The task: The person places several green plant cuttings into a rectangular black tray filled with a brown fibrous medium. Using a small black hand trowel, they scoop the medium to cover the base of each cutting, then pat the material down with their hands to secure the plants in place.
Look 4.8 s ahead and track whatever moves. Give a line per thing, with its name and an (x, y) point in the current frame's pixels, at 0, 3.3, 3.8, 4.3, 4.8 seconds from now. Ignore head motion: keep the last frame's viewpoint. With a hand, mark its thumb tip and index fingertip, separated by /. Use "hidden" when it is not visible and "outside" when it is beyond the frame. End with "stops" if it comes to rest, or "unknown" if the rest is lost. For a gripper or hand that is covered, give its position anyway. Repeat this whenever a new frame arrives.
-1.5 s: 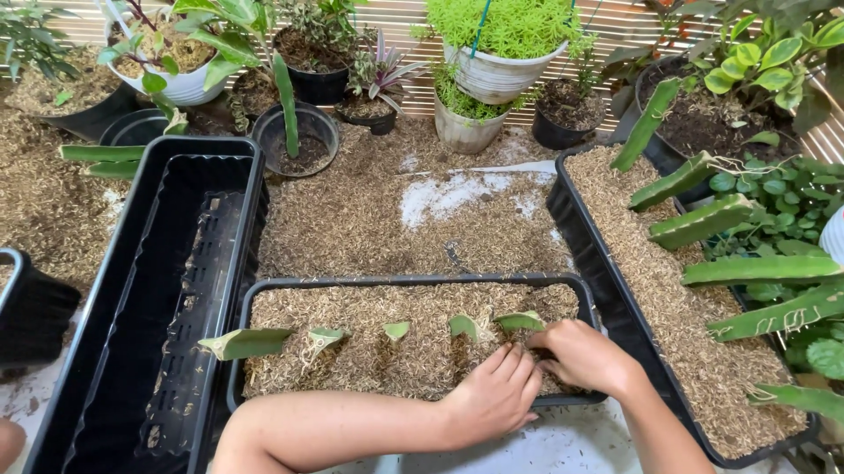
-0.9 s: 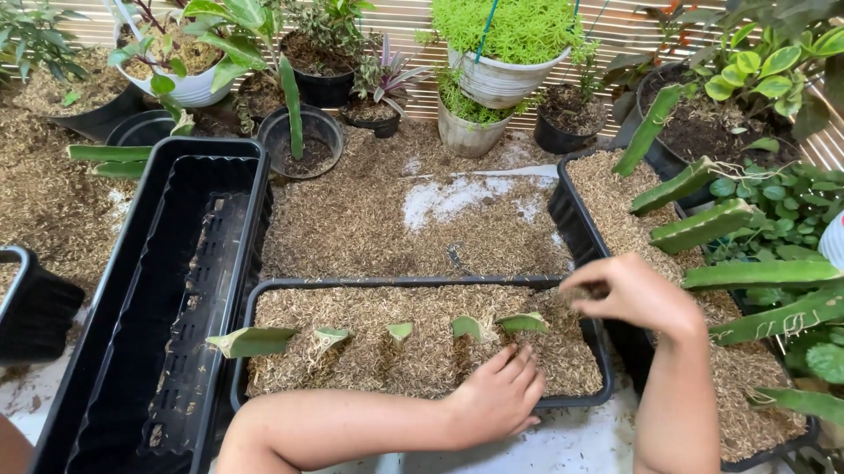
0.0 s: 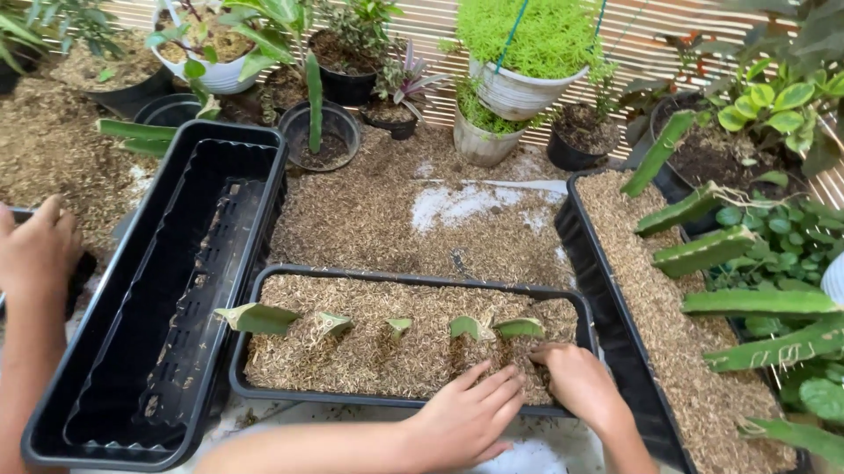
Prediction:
green cactus cutting: (314, 103) (351, 115) (398, 182) (433, 202) (449, 198)
left hand: (512, 449)/(520, 392) (357, 116)/(346, 101) (405, 179)/(394, 156) (421, 218)/(423, 219) (406, 207)/(405, 196)
right hand: (562, 372)/(533, 354) (553, 352)/(532, 336) (482, 234)/(472, 223) (444, 199)/(434, 182) (475, 191)/(469, 185)

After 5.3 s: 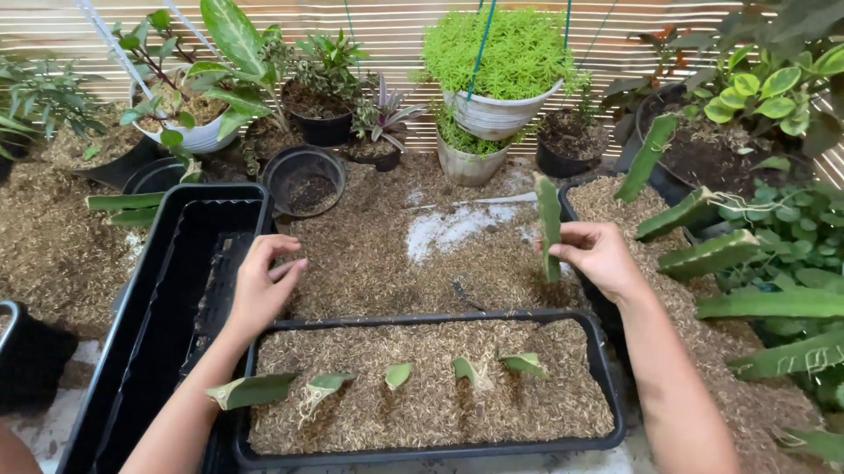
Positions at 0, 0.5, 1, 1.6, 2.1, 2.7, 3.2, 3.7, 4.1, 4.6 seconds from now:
green cactus cutting: (549, 228) (574, 250) (596, 284) (594, 291) (605, 307) (618, 335) (612, 325) (588, 328) (563, 325) (567, 341)
left hand: (304, 263)/(297, 249) (187, 312)/(183, 309) (144, 429)/(125, 444) outside (552, 447)/(544, 451) (560, 440)/(560, 414) (553, 438)/(555, 411) (553, 437)/(552, 412) (553, 435)/(552, 411) (556, 423)/(543, 382)
right hand: (550, 247)/(546, 225) (592, 282)/(596, 274) (599, 297)/(590, 286) (591, 291)/(572, 293) (593, 321)/(577, 296) (598, 341)/(594, 321) (605, 339)/(602, 304) (570, 345)/(586, 322) (545, 346)/(565, 333) (559, 358)/(560, 350)

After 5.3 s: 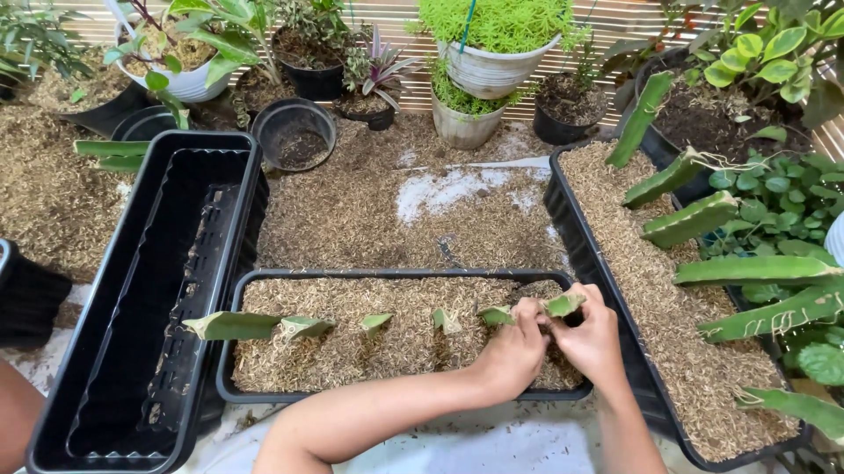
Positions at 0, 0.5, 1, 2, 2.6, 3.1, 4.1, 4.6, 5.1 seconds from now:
left hand: (537, 340)/(540, 310) (520, 336)/(535, 298) (538, 333)/(538, 291) (559, 339)/(545, 292) (560, 339)/(544, 291) (560, 347)/(546, 303) (550, 332)/(547, 296) (553, 328)/(547, 307) (552, 347)/(551, 304)
right hand: (543, 315)/(552, 318) (547, 322)/(547, 308) (564, 314)/(558, 300) (550, 318)/(554, 314) (545, 324)/(560, 297) (558, 316)/(553, 297) (557, 317)/(553, 305) (572, 313)/(565, 298) (561, 321)/(560, 307)

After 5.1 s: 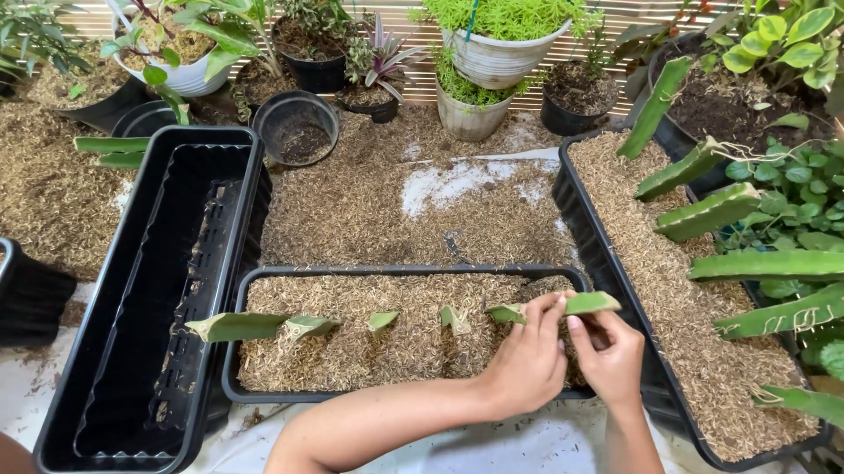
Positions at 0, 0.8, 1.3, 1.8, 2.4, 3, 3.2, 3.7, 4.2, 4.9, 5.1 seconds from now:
green cactus cutting: (588, 304) (587, 298) (580, 290) (579, 291) (577, 304) (571, 312) (572, 307) (569, 307) (575, 310) stops
small black hand trowel: hidden hidden hidden hidden hidden hidden hidden hidden hidden (503, 227) (500, 208)
left hand: (562, 346)/(561, 301) (558, 349)/(553, 307) (558, 350)/(553, 306) (557, 349)/(551, 305) (563, 353)/(553, 301) (559, 338)/(553, 296) (561, 330)/(556, 300) (544, 318)/(550, 302) stops
right hand: (571, 319)/(570, 304) (567, 312)/(572, 294) (569, 313)/(564, 290) (562, 319)/(564, 288) (555, 321)/(567, 300) (570, 323)/(572, 304) (576, 315)/(571, 302) (580, 311)/(561, 288) (538, 267)/(538, 266) (558, 233)/(537, 209) (572, 203)/(560, 196)

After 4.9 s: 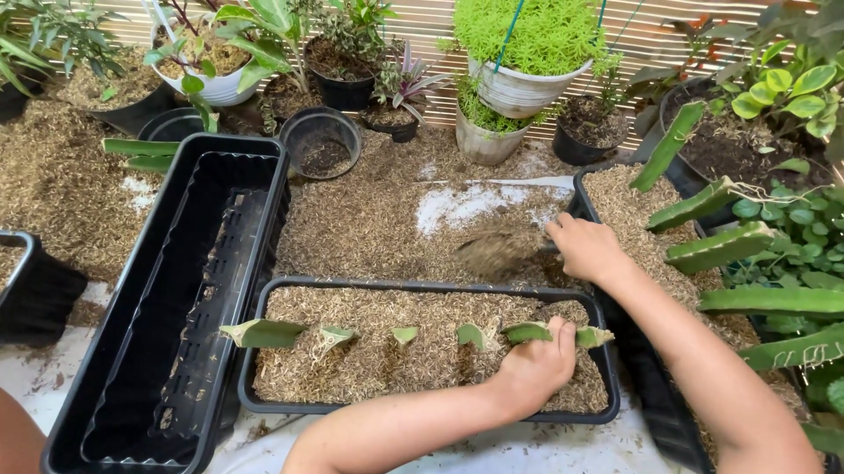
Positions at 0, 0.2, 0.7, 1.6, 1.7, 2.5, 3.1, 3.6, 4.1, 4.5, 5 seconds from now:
small black hand trowel: (517, 249) (516, 231) (563, 236) (456, 264) (452, 265) (489, 256) (588, 298) (607, 314) (588, 300) (533, 214) (464, 264)
right hand: (571, 258)/(551, 234) (587, 230)/(575, 223) (600, 249)/(606, 240) (491, 269)/(475, 271) (471, 273)/(469, 275) (501, 249)/(531, 260) (618, 301)/(608, 297) (652, 355)/(657, 332) (650, 330)/(650, 317) (554, 232)/(573, 238) (502, 273)/(497, 276)

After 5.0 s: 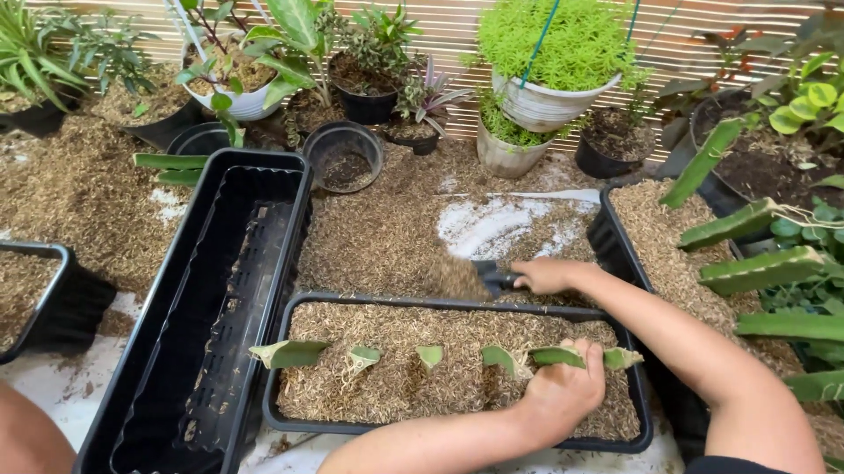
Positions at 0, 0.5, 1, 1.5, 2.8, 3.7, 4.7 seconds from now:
small black hand trowel: (484, 278) (488, 278) (592, 298) (637, 326) (530, 243) (468, 280) (630, 325)
right hand: (523, 287)/(518, 290) (527, 278)/(532, 288) (637, 310)/(628, 329) (701, 371)/(706, 363) (575, 261)/(583, 265) (480, 279)/(483, 288) (671, 340)/(658, 340)

